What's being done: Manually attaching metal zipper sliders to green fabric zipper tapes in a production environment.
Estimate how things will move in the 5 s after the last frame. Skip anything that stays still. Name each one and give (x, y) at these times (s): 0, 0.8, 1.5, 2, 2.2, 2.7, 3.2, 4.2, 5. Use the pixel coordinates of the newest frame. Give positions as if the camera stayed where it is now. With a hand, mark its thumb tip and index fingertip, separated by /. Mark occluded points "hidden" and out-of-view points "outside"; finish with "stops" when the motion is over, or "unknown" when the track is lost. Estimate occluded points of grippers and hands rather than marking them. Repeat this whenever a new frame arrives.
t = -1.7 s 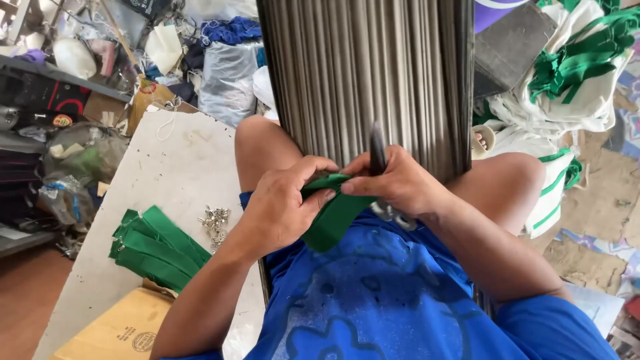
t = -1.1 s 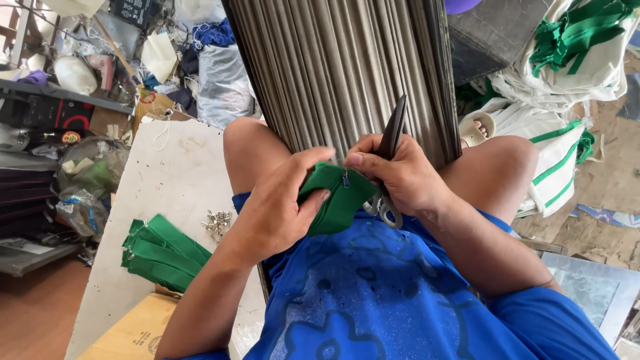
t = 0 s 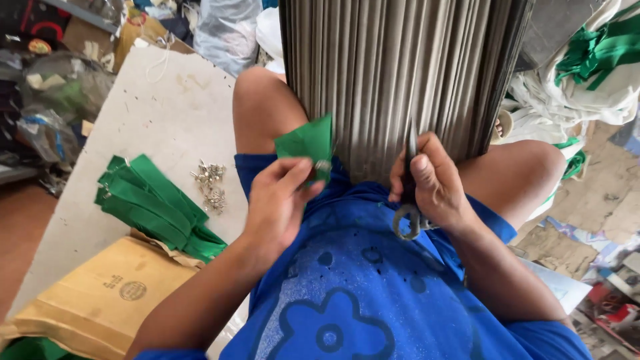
green fabric zipper tape: (308, 147) (401, 107) (400, 110) (409, 107) (417, 85) (394, 115) (374, 121) (64, 208) (152, 215)
metal scissors with wrapped handles: (410, 185) (466, 135) (469, 132) (462, 140) (446, 134) (412, 132) (413, 97) (464, 158) (393, 161)
left hand: (312, 162)/(310, 165) (411, 78)/(410, 82) (406, 80)/(406, 85) (423, 88)/(420, 96) (430, 100)/(427, 107) (370, 91)/(369, 106) (292, 67)/(321, 46) (78, 223)/(45, 199) (218, 232)/(227, 243)
right hand: (418, 156)/(397, 157) (434, 109)/(452, 122) (433, 106)/(450, 116) (448, 139)/(473, 142) (435, 134)/(458, 142) (401, 127)/(420, 137) (402, 96)/(404, 114) (466, 91)/(453, 101) (346, 150)/(354, 159)

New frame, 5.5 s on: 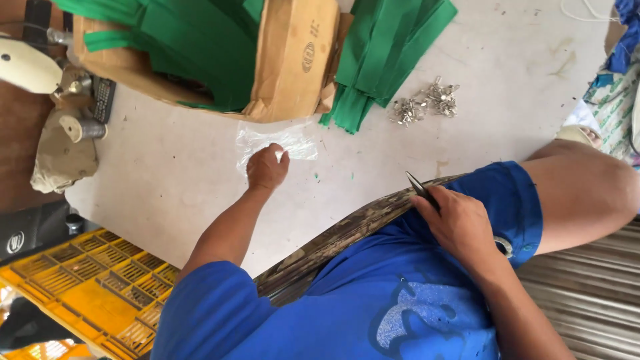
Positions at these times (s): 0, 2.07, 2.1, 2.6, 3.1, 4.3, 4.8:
metal scissors with wrapped handles: (435, 203) (469, 241) (469, 241) (469, 241) (469, 241) hidden hidden
left hand: (286, 154)/(280, 152) (390, 112)/(388, 117) (386, 115)/(383, 122) (375, 126)/(371, 127) (515, 143)/(519, 131) (560, 344)/(551, 340) (586, 346)/(577, 346)
right hand: (417, 198)/(429, 194) outside outside outside outside outside outside

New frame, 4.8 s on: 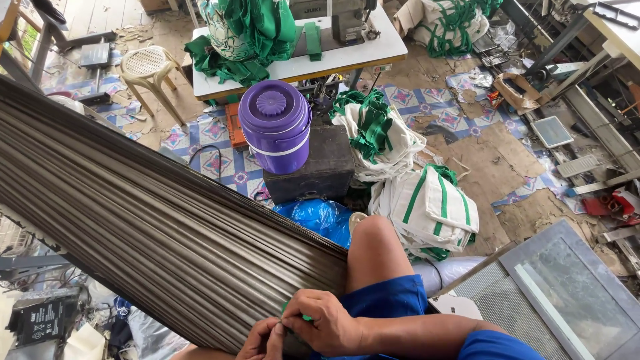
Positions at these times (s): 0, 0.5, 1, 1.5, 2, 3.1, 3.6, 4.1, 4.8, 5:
green fabric zipper tape: (292, 311) (302, 312) (293, 312) (297, 315) (284, 332) (282, 324) (283, 324) (281, 320) (279, 331) (278, 333)
small silver zipper slider: hidden hidden hidden (280, 323) (270, 326) (268, 320) (270, 325) stops
left hand: (278, 322)/(282, 324) (275, 317)/(279, 317) (284, 310)/(288, 313) (275, 324)/(275, 317) (270, 332)/(267, 323) (266, 325)/(266, 318) (271, 327)/(267, 318) (263, 329)/(262, 324) stops
right hand: (283, 318)/(285, 321) (280, 310)/(284, 311) (289, 309)/(291, 309) (295, 303)/(297, 302) (272, 320)/(276, 324) (273, 314)/(279, 316) (271, 319)/(276, 322) (273, 322)/(274, 324) (279, 319)/(273, 328) (278, 324)/(274, 330)

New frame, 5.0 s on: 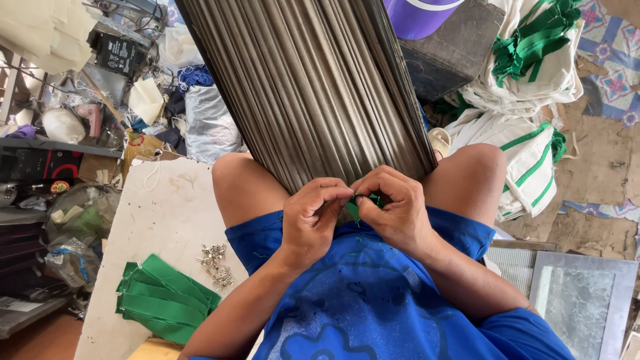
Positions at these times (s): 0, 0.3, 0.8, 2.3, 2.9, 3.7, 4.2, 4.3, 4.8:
small silver zipper slider: (354, 195) hidden hidden (348, 203) (348, 210) (360, 210) (356, 205) (355, 204) (350, 198)
left hand: (346, 193)/(352, 192) (345, 192)/(353, 191) (337, 184)/(344, 184) (349, 205)/(346, 197) (351, 212)/(351, 201) (358, 204)/(358, 202) (349, 195)/(350, 193) (348, 195)/(350, 193) (348, 201)/(350, 200)
right hand: (361, 196)/(357, 198) (360, 195)/(358, 199) (350, 192)/(349, 190) (354, 212)/(345, 187) (358, 216)/(348, 193) (358, 212)/(348, 183) (358, 222)/(356, 180) (356, 209)/(358, 189) (357, 206)/(354, 181)

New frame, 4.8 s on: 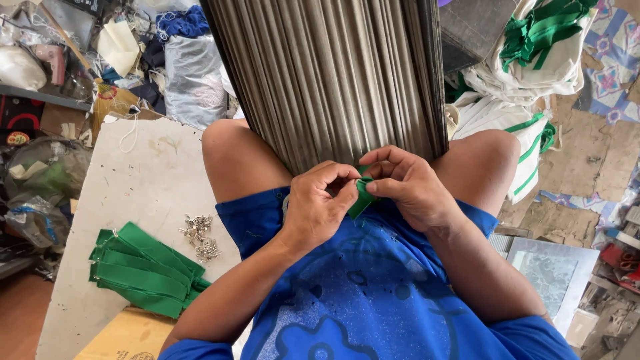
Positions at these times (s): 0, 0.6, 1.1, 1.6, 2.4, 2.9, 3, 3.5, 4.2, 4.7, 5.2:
left hand: (357, 183)/(359, 182) (362, 188)/(363, 186) (359, 176)/(359, 173) (351, 173)/(350, 170) (355, 166)/(355, 164) (355, 170)/(354, 166) (355, 170)/(354, 165) (357, 176)/(357, 163) (356, 174)/(359, 165) (360, 174)/(361, 165) (355, 172)/(358, 164)
right hand: (364, 188)/(363, 160) (368, 205)/(354, 170) (368, 192)/(357, 164) (365, 175)/(366, 147) (362, 171)/(363, 147) (363, 175)/(361, 150) (363, 177)/(361, 149) (361, 173)/(363, 154) stops

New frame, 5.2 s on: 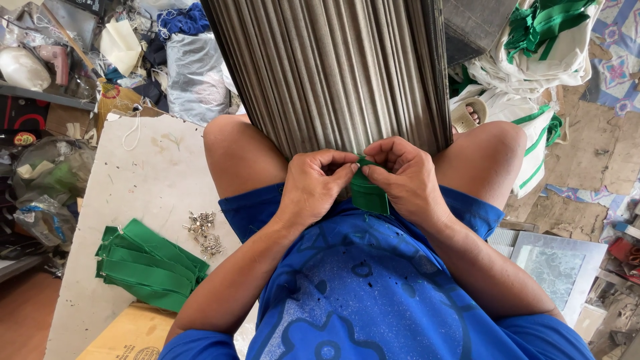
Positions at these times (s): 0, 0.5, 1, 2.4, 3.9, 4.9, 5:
green fabric zipper tape: (368, 190) (369, 191) (367, 190) (366, 191) (356, 174) (313, 144) (309, 148)
small silver zipper slider: (358, 165) (359, 167) hidden hidden hidden (410, 108) (406, 111)
left hand: (356, 167)/(360, 159) (359, 167)/(361, 159) (355, 175)/(357, 162) (363, 172)/(351, 144) (358, 174)/(356, 177) (212, 201)/(212, 207) (213, 203)/(214, 207)
right hand: (362, 169)/(365, 150) (362, 175)/(363, 150) (359, 181)/(358, 155) (365, 174)/(370, 161) (356, 183)/(359, 181) (417, 111)/(417, 115) (411, 112)/(416, 116)

